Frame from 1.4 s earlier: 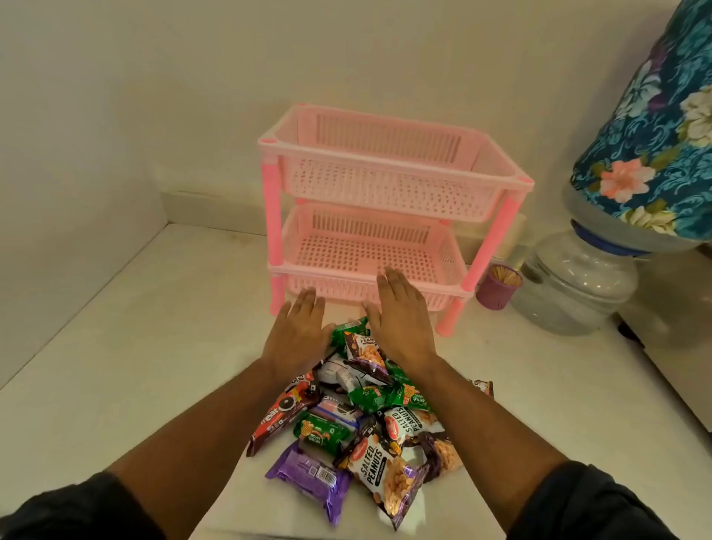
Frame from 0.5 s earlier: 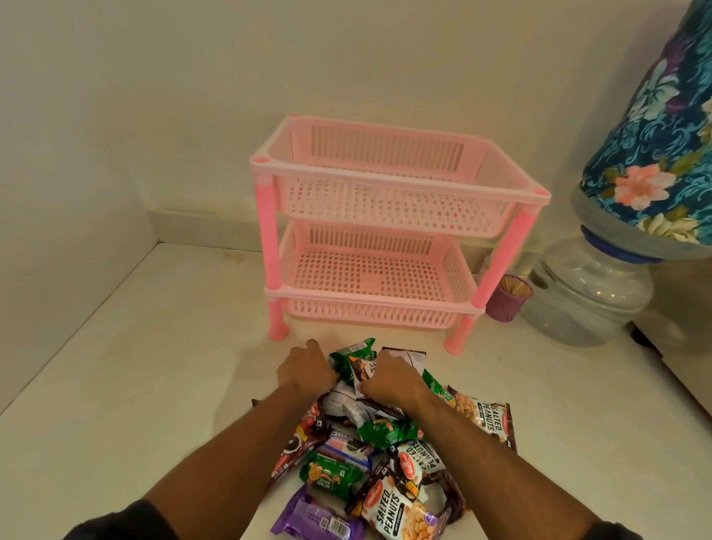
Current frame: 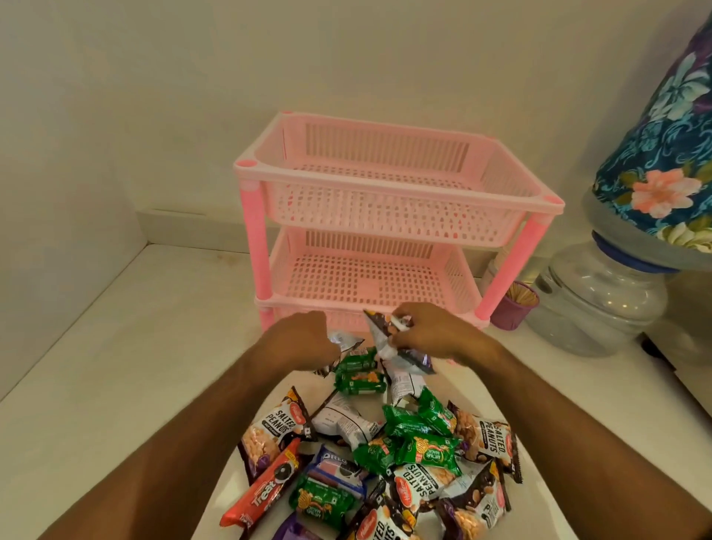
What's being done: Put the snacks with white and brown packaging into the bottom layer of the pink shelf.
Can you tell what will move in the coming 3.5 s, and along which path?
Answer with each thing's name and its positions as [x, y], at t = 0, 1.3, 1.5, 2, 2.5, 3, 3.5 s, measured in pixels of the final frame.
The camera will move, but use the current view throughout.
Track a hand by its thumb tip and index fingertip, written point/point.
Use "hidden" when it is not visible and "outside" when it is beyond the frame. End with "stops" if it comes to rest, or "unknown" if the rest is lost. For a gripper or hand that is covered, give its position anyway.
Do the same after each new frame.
white-backed peanut packet: [340, 345] [330, 293] [333, 291] [326, 290] stops
salted peanuts packet: [395, 340] [416, 302] [417, 301] stops
white-backed peanut packet: [405, 382] [405, 382] [405, 382] [405, 382] [417, 380] [429, 379] [441, 382]
salted peanuts packet: [485, 439] [485, 439] [485, 439] [485, 439] [485, 439] [487, 443] [510, 439]
left hand: [332, 345]/[325, 325] [318, 298]/[333, 279] [319, 295]/[337, 274] [379, 332]/[396, 325] [429, 363]/[397, 356] [426, 385]/[406, 364] [445, 373]/[429, 352]
right hand: [390, 340]/[392, 319] [429, 304]/[418, 297] [427, 303]/[418, 294] [450, 302]/[437, 296] [470, 412]/[465, 379] [482, 459]/[474, 425] [507, 430]/[489, 405]

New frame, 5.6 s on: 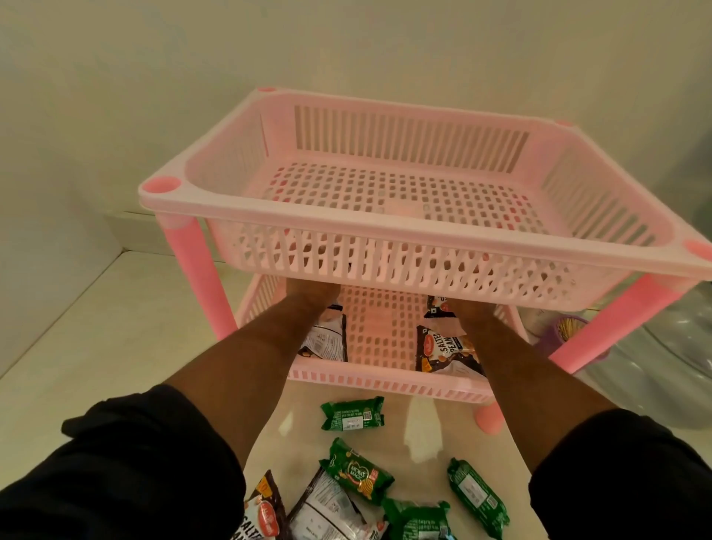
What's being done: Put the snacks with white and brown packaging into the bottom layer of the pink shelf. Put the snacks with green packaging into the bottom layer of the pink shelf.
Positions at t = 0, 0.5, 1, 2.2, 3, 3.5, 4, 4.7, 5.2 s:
white-backed peanut packet: hidden hidden [339, 279] [321, 280] stops
green biscuit packet: [357, 470] [357, 470] [357, 470] [373, 492] [375, 460] [374, 457] [383, 474] [415, 366] [405, 338]
green biscuit packet: outside outside outside outside [419, 531] [420, 525] [425, 532] [466, 413] [448, 299]

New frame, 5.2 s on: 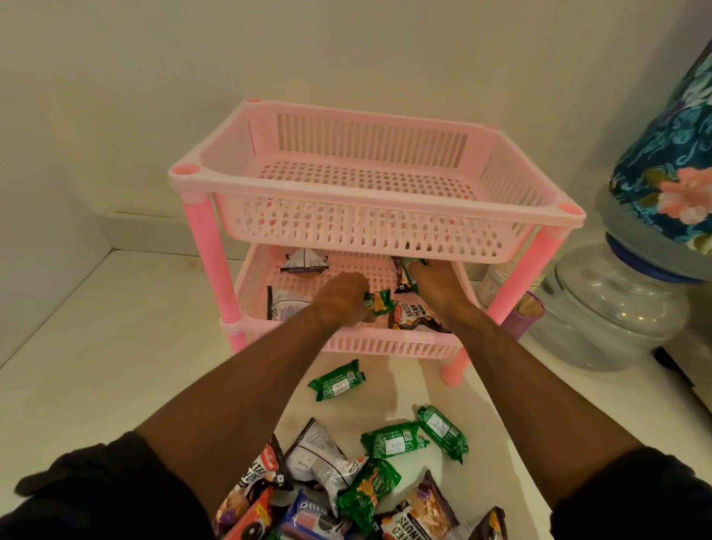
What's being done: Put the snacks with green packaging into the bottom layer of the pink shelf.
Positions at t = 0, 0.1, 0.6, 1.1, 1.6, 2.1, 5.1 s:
green biscuit packet: [377, 302] [377, 309] [375, 320] [370, 319] [358, 320] stops
green biscuit packet: [409, 267] [402, 269] [362, 283] [367, 288] [362, 297] stops
green biscuit packet: [337, 381] [337, 381] [337, 381] [337, 381] [337, 381] [352, 375] [358, 278]
green biscuit packet: [442, 432] [442, 432] [442, 432] [442, 432] [442, 432] [439, 433] [358, 262]
left hand: [374, 318]/[365, 299] [372, 322]/[366, 303] [358, 315]/[361, 308] [360, 320]/[359, 305] [339, 295]/[340, 287] [352, 388]/[351, 363] [321, 274]/[313, 253]
right hand: [407, 258]/[403, 243] [389, 264]/[388, 256] [367, 295]/[357, 279] [367, 297]/[359, 272] [406, 292]/[397, 280] [434, 392]/[431, 381] [401, 284]/[406, 270]

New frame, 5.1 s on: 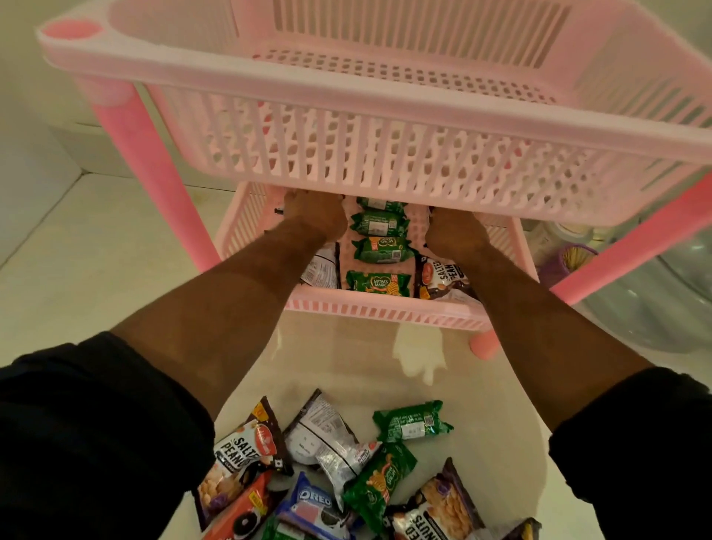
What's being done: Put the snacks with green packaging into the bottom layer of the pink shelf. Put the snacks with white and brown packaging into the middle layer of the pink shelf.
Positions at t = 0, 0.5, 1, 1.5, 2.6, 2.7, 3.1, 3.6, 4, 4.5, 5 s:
white-backed peanut packet: [322, 268] [322, 268] [322, 268] [318, 261] [294, 268] stops
white-backed peanut packet: hidden [325, 204] [309, 210] stops
white-backed peanut packet: [327, 441] [327, 441] [327, 441] [327, 441] [327, 441] [327, 441] [345, 449] [344, 451] [347, 436] [415, 244] outside
salted peanuts packet: [514, 531] [514, 531] [514, 531] [514, 531] [514, 531] [514, 531] [514, 531] outside outside outside [581, 62]
left hand: [333, 218]/[324, 190] [332, 221]/[312, 187] [320, 234]/[317, 214] [307, 270]/[299, 260] [358, 450]/[357, 447] [363, 464]/[368, 447] [313, 487]/[353, 429] [323, 474]/[357, 421] [326, 443]/[355, 403] [410, 274]/[430, 179] outside
right hand: [434, 236]/[441, 217] [432, 241]/[441, 207] [444, 232]/[450, 237] [434, 293]/[445, 292] [466, 433]/[476, 443] [463, 472]/[462, 465] outside/[492, 539] outside/[484, 539] outside outside [607, 78]/[599, 26]

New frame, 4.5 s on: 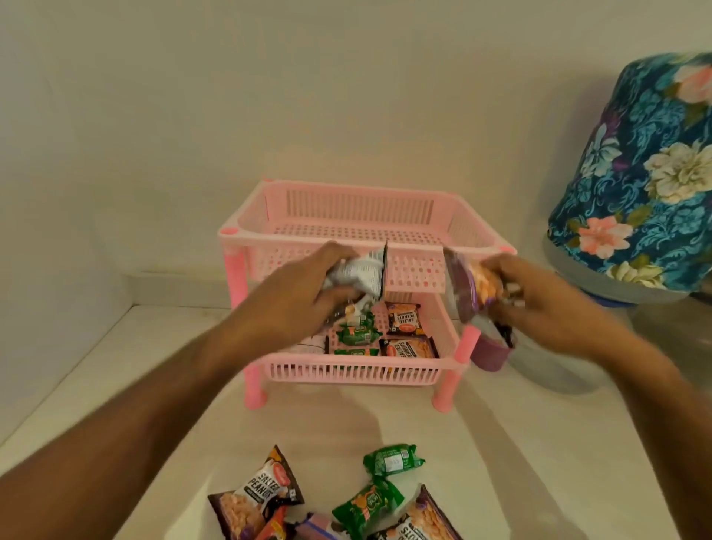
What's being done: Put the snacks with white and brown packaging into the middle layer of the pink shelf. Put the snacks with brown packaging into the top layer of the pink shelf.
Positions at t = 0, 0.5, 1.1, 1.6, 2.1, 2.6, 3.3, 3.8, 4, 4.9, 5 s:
white-backed peanut packet: [358, 281] [326, 209] [296, 250] [298, 263] stops
salted peanuts packet: [476, 289] [428, 225] [434, 253] [431, 268] stops
salted peanuts packet: [256, 497] [256, 497] [256, 497] [256, 497] [256, 497] [256, 497] [262, 492] [266, 481] [264, 477] [335, 230] [328, 194]
salted peanuts packet: [419, 520] [419, 520] [419, 520] [419, 520] [419, 520] [419, 520] [414, 534] outside [415, 534] [445, 230] [434, 202]
left hand: [358, 289]/[359, 262] [320, 211]/[327, 193] [318, 238]/[321, 226] [303, 250]/[312, 246] [307, 239]/[314, 235] [348, 305]/[340, 309] [288, 490]/[273, 441] [279, 477]/[266, 442] [275, 476]/[268, 442] [354, 216]/[364, 190] [346, 180]/[350, 162]
right hand: [481, 309]/[472, 281] [435, 230]/[429, 212] [423, 241]/[420, 231] [422, 253]/[419, 253] [422, 246]/[427, 246] [409, 248]/[431, 252] [431, 532]/[405, 478] outside/[395, 500] outside/[403, 497] [453, 244]/[440, 221] [445, 218]/[436, 199]

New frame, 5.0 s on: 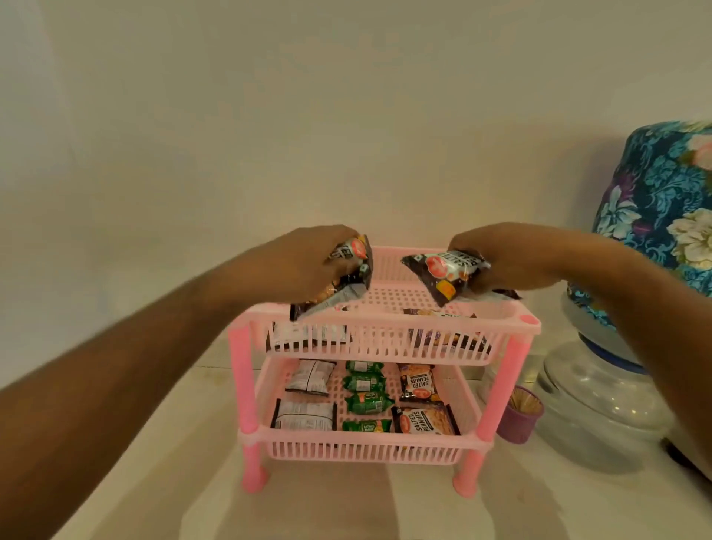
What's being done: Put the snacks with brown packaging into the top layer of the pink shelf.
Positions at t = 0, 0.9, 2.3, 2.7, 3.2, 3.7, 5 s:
salted peanuts packet: [339, 276] [318, 279] [321, 286] [319, 286] [307, 292] [308, 293] [311, 302]
salted peanuts packet: [449, 273] [419, 282] [422, 290] [424, 291] [433, 299] [434, 298] [430, 312]
left hand: [357, 256]/[362, 235] [310, 278]/[326, 278] [310, 281]/[323, 281] [312, 284]/[315, 278] [324, 266]/[305, 266] [308, 286]/[302, 289] outside
right hand: [462, 292]/[452, 271] [432, 289]/[428, 278] [433, 283]/[422, 284] [426, 287]/[433, 288] [416, 275]/[434, 280] [421, 293]/[418, 282] outside/[405, 522]

